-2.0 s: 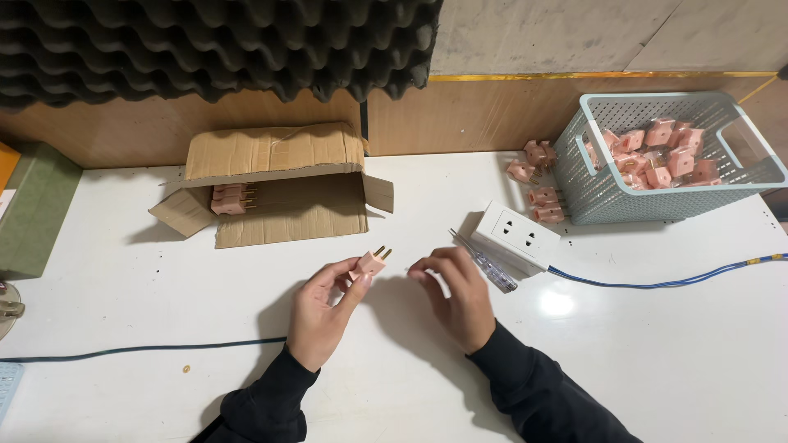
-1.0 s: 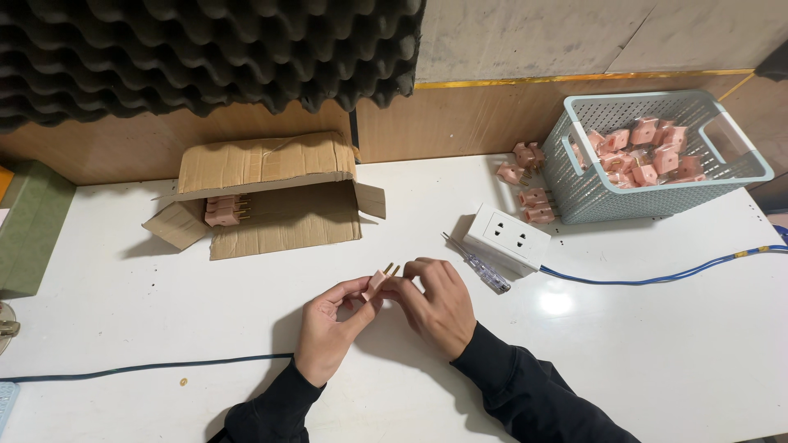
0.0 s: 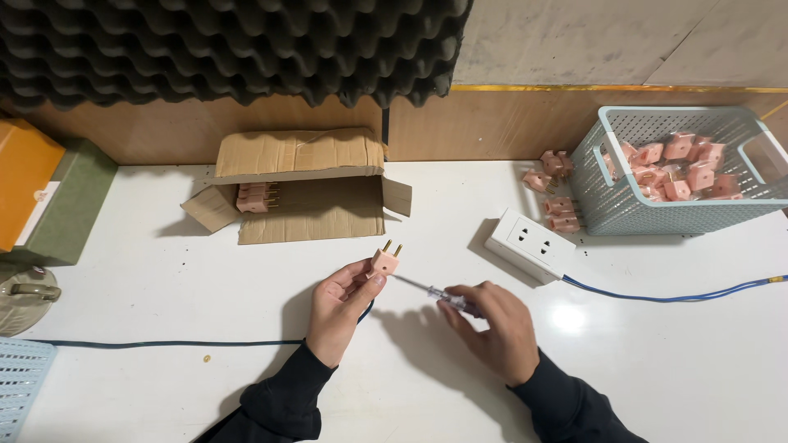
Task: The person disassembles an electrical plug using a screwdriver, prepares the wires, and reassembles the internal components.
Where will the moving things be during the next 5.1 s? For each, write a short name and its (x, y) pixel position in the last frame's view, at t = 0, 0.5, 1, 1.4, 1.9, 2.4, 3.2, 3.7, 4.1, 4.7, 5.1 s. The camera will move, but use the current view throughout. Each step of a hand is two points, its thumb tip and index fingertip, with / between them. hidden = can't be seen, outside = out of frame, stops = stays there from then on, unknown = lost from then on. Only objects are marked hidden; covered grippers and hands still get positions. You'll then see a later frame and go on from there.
pink two-pin plug with dark blue cord: (384, 263) (388, 266) (390, 267) (390, 270) (385, 269) (386, 277) (406, 315) (409, 321) stops
clear-handled tester screwdriver: (441, 294) (439, 301) (436, 304) (437, 304) (436, 299) (437, 304) (445, 311) (447, 316) (449, 321) (451, 328) (449, 337)
left hand: (380, 278)/(381, 261) (382, 280)/(384, 266) (385, 281)/(385, 268) (388, 283)/(386, 274) (384, 284)/(379, 274) (385, 289)/(371, 296) (384, 326)/(386, 329) (387, 332)/(391, 333) (390, 335)/(392, 338) (390, 327)/(387, 332) (393, 325)/(387, 334)
right hand: (442, 306)/(451, 293) (440, 310)/(448, 299) (437, 314)/(439, 299) (438, 313)/(441, 297) (439, 312)/(439, 290) (442, 313)/(449, 306) (448, 314)/(442, 310) (446, 317)/(431, 324) (448, 317)/(435, 319) (444, 337)/(441, 335) (454, 335)/(452, 361)

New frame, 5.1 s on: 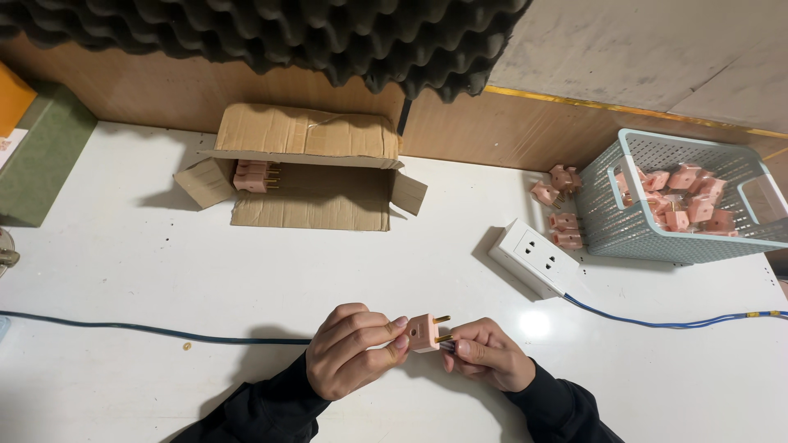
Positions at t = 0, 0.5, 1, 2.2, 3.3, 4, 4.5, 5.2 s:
pink two-pin plug with dark blue cord: (422, 333) (421, 290) (393, 265) (487, 341) (488, 329) (474, 358) stops
clear-handled tester screwdriver: (449, 346) (450, 302) (453, 266) (456, 271) (456, 271) (456, 271) (456, 271) (440, 265)
white socket box with blue wires: (536, 258) (536, 258) (536, 258) (451, 339) (470, 346) (473, 361) stops
left hand: (403, 334)/(397, 343) (385, 300)/(373, 303) (365, 267)/(365, 236) (413, 322)/(424, 288) (437, 335)/(420, 328) (413, 291)/(425, 265) (421, 279)/(418, 286) (421, 267)/(416, 264)
right hand: (457, 345)/(451, 371) (470, 311)/(442, 307) (476, 280)/(471, 259) (441, 371)/(452, 307) (470, 348)/(448, 322) (475, 342)/(456, 307) (477, 329)/(450, 307) (457, 275)/(458, 264)

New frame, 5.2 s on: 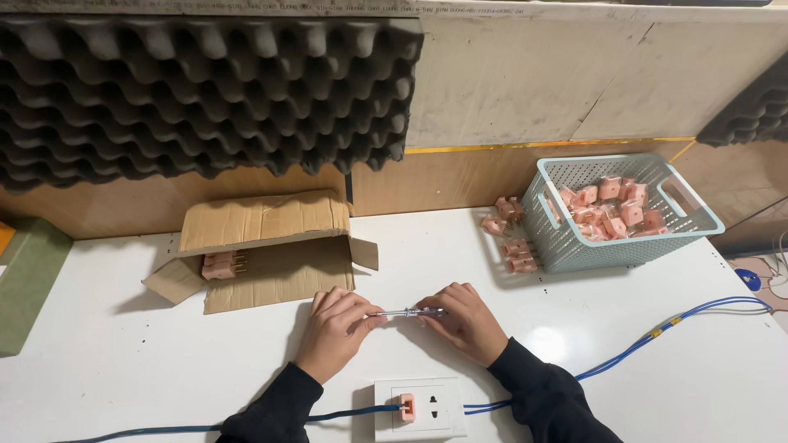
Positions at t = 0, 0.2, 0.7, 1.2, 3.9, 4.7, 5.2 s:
clear-handled tester screwdriver: (409, 313) (411, 314) (408, 310) (413, 313) (411, 302) (412, 293) (416, 291)
left hand: (385, 320)/(381, 318) (389, 325)/(383, 321) (381, 320)/(384, 314) (381, 323)/(383, 315) (375, 306)/(375, 310) (362, 306)/(358, 290) (408, 309)/(404, 279)
right hand: (420, 321)/(419, 310) (422, 321)/(422, 308) (426, 317)/(427, 306) (431, 314)/(432, 314) (447, 320)/(423, 298) (434, 301)/(428, 295) (417, 324)/(396, 320)

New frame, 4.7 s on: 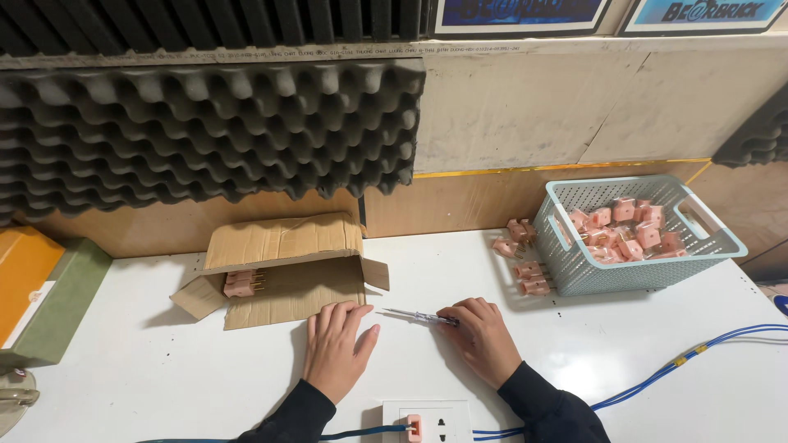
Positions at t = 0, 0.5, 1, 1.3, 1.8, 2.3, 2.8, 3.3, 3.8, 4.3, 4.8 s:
left hand: (374, 328)/(370, 312) (418, 332)/(414, 301) (404, 336)/(419, 328) (412, 342)/(409, 328) (421, 339)/(414, 329) (417, 335)/(400, 330) (416, 327)/(419, 322) (415, 327)/(414, 328) (408, 327)/(409, 331) (400, 320)/(392, 323) (409, 320)/(413, 315)
right hand: (445, 325)/(439, 318) (427, 347)/(406, 342) (414, 359)/(401, 352) (417, 360)/(406, 355) (416, 363)/(401, 352) (420, 364)/(404, 352) (424, 359)/(413, 353) (420, 358)/(416, 356) (417, 359)/(424, 359) (421, 353)/(408, 350) (425, 355)/(409, 352)

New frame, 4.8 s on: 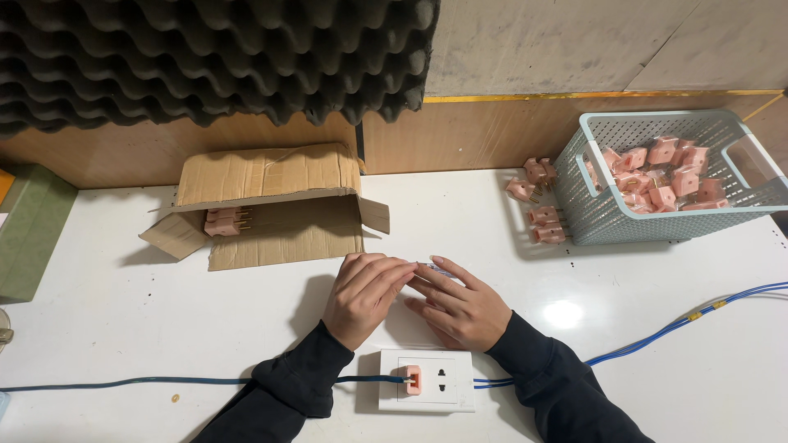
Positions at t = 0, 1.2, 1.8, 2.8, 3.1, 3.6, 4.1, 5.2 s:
pink two-pin plug with dark blue cord: (412, 379) (412, 379) (412, 379) (412, 379) (412, 379) (411, 352) (407, 336) (436, 340)
white socket box with blue wires: (426, 380) (426, 380) (426, 380) (426, 380) (426, 380) (419, 360) (414, 347) (416, 346)
left hand: (410, 272)/(415, 267) (407, 276)/(408, 278) (409, 278)/(405, 257) (414, 278)/(408, 273) (401, 425)/(413, 334) (393, 396)/(396, 335) (394, 379)/(402, 321) (393, 382)/(396, 318)
right hand: (425, 307)/(408, 304) (418, 308)/(414, 310) (415, 308)/(407, 305) (433, 298)/(411, 289) (445, 381)/(433, 329) (400, 374)/(400, 346) (401, 351)/(398, 333) (433, 354)/(426, 327)

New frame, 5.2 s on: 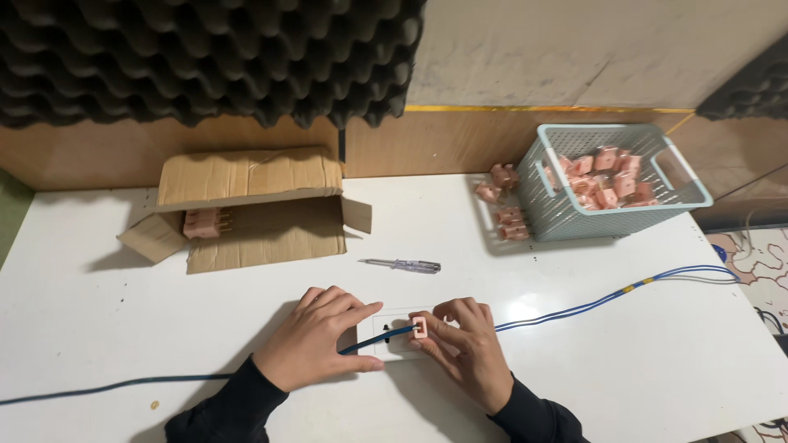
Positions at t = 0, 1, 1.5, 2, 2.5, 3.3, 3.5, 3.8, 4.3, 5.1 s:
left hand: (382, 368)/(383, 309) (393, 274)/(392, 266) (397, 276)/(393, 271) (397, 281)/(393, 279) (395, 278)/(390, 275) stops
right hand: (418, 340)/(411, 315) (433, 271)/(426, 261) (430, 274)/(430, 270) (437, 270)/(434, 271) (429, 276)/(429, 262) stops

